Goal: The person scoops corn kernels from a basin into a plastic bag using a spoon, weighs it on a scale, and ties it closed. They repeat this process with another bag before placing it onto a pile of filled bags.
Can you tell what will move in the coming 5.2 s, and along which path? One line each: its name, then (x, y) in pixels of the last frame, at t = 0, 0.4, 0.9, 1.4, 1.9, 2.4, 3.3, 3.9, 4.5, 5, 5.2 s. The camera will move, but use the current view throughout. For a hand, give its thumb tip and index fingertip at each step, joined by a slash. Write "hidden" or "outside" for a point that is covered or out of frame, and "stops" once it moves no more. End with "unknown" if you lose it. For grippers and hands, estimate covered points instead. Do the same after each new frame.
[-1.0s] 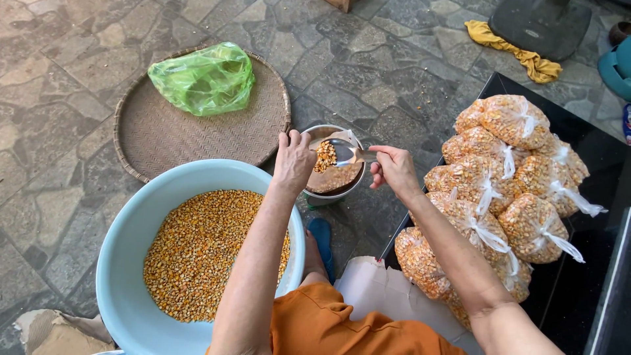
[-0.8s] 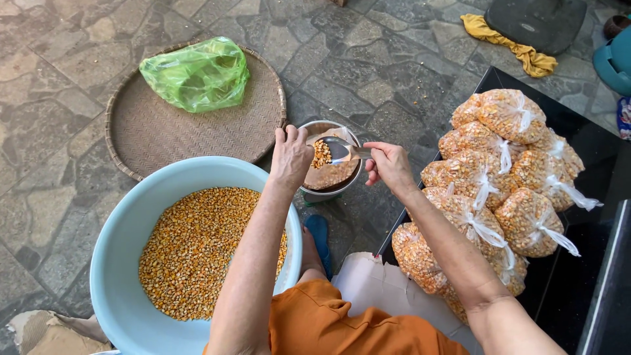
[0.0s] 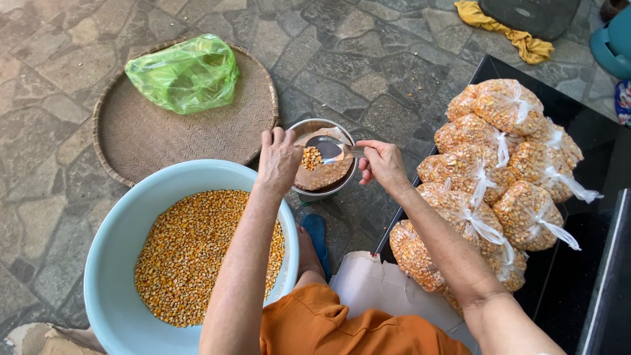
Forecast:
metal scoop spoon: (341, 149) (347, 144) (352, 130) (265, 232) (246, 241) stops
clear plastic bag of corn: (321, 163) (324, 160) (326, 159) (328, 154) (328, 154) (326, 150) (196, 196) (174, 271) (179, 283) stops
left hand: (286, 164)/(293, 157) (289, 159)/(293, 155) (292, 156)/(298, 149) (280, 151)/(285, 144) (296, 163)/(292, 160) (314, 140)/(313, 142) (157, 226)/(162, 218) (175, 284)/(159, 270) (178, 273)/(190, 273) (175, 284)/(176, 276) (186, 289)/(184, 282)
right hand: (367, 148)/(357, 143) (372, 147)/(361, 141) (370, 153)/(362, 137) (273, 222)/(270, 223) (286, 219)/(286, 216) (337, 121)/(341, 123) (221, 148)/(222, 154) (170, 256)/(176, 254) (179, 274)/(168, 270) (182, 273)/(186, 273) (179, 285)/(181, 282)

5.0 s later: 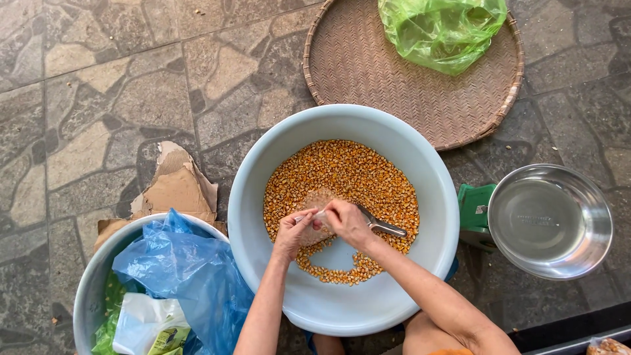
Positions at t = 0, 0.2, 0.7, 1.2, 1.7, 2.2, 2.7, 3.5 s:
clear plastic bag of corn: (317, 217) (317, 219) (326, 232) (326, 231) (327, 229) (328, 230) (329, 238) (331, 237)
left hand: (312, 216)/(315, 210) (314, 224)/(316, 217) (322, 227)/(326, 221) (323, 224)/(318, 224) (310, 236)/(305, 239) (306, 244)/(302, 249) (331, 235)/(338, 228) (331, 230)/(329, 230)
right hand: (326, 214)/(327, 215) (320, 224)/(321, 222) (327, 224)/(324, 221) (333, 220)/(334, 216) (353, 213)/(357, 208) (361, 217)/(364, 211) (336, 237)/(335, 238) (337, 230)/(338, 227)

